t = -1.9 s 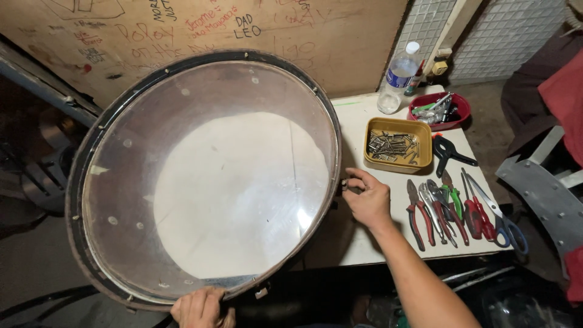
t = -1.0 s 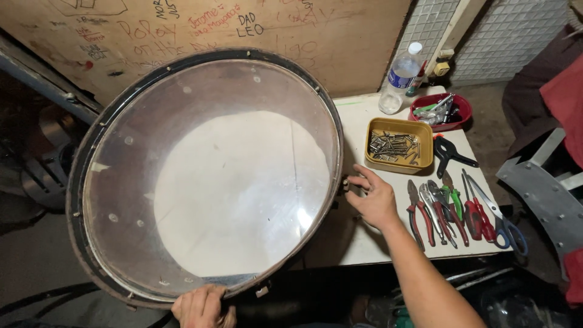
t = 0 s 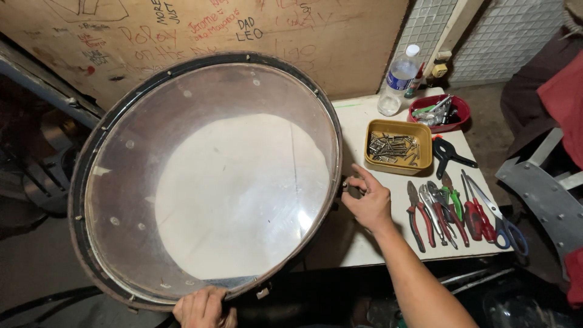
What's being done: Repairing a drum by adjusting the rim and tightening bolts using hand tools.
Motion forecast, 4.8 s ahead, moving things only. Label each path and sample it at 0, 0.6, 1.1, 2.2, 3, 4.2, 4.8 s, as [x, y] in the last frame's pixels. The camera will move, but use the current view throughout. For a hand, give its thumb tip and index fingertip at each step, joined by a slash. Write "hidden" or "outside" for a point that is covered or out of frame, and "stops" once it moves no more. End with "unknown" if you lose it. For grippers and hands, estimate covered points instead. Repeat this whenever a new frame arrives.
right hand: [346, 195]/[356, 166] [347, 194]/[353, 169] [346, 195]/[355, 168] [347, 195]/[356, 168] [345, 196]/[353, 169] [346, 194]/[351, 172] [346, 192]/[349, 180]

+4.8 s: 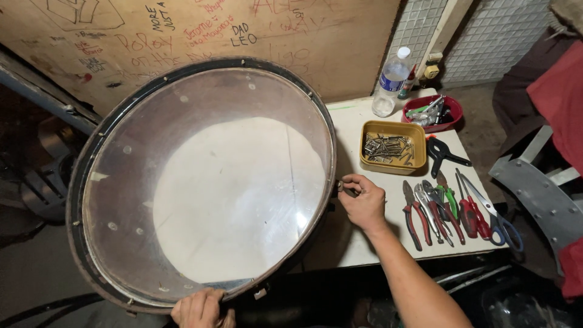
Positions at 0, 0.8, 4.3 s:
metal tension bolt: [341, 185] [338, 117] [338, 117]
left hand: [230, 304]/[222, 291] [176, 316]/[135, 314] outside
right hand: [342, 192]/[345, 180] [350, 253]/[349, 240] [342, 196]/[346, 196]

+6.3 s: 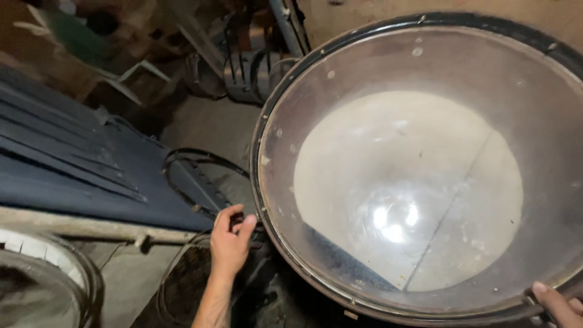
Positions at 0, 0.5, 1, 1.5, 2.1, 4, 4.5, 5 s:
large drum with clear head and black rim: [428, 169] [429, 174] [418, 177] [442, 187] [470, 190] hidden hidden [397, 177]
left hand: [251, 221]/[242, 209] outside/[394, 292] [428, 321]/[426, 310] outside/[459, 315] outside/[475, 325] unknown
right hand: [539, 291]/[539, 300] [563, 319]/[543, 305] outside/[516, 317] [490, 316]/[501, 317] [470, 316]/[488, 320] outside outside outside

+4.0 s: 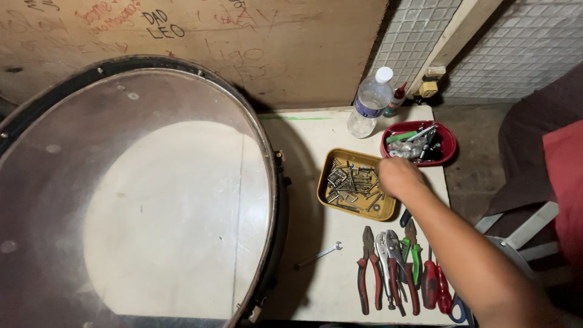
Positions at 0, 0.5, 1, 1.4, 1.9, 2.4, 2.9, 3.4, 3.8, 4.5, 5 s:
large drum with clear head and black rim: hidden hidden [114, 231] [66, 259] [32, 274] [18, 285] stops
metal tension bolt: hidden hidden hidden [313, 252] [234, 310] [227, 315] [228, 314] [234, 306] stops
right hand: [389, 180]/[387, 181] [380, 181]/[380, 181] [370, 193]/[373, 189] [310, 258]/[313, 238] [242, 317]/[239, 306] [238, 323]/[229, 312] [239, 324]/[226, 313] [248, 316]/[233, 307] stops

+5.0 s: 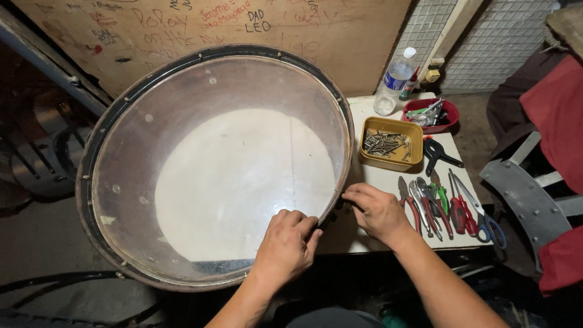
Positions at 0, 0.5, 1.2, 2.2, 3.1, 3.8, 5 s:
right hand: [354, 205]/[345, 196] [356, 204]/[346, 197] [356, 205]/[346, 196] [352, 214]/[351, 207] [348, 211]/[349, 202] stops

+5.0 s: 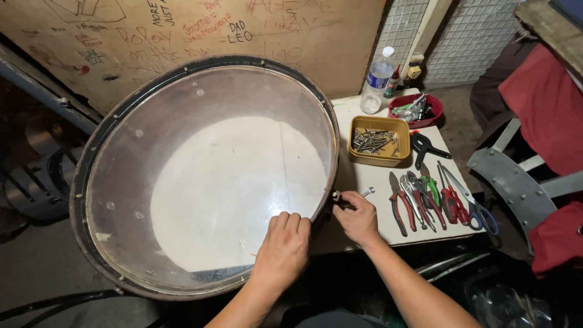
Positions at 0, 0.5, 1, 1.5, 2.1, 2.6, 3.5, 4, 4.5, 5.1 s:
large drum with clear head and black rim: [205, 178] [204, 176] [204, 175] [202, 178] [200, 181] [201, 182] [205, 183] [205, 181] [214, 181] [227, 167]
metal tension bolt: [336, 196] [336, 195] [337, 195] [337, 196] [338, 195] [338, 195] [340, 196] [356, 198] [358, 201] [338, 198]
left hand: [303, 236]/[305, 230] [302, 236]/[304, 230] [302, 236]/[304, 229] [306, 237]/[306, 229] [309, 238]/[307, 230] [309, 239]/[308, 230] [250, 240]/[228, 213] [278, 274]/[262, 270] [315, 231]/[312, 235] [309, 230]/[307, 226]
right hand: [336, 207]/[338, 199] [337, 205]/[339, 200] [339, 211]/[341, 200] [339, 211]/[339, 199] [339, 208]/[337, 202] [348, 201]/[341, 193] [344, 195]/[338, 197] [357, 199]/[350, 198] [359, 200]/[351, 202] [344, 197]/[342, 203]

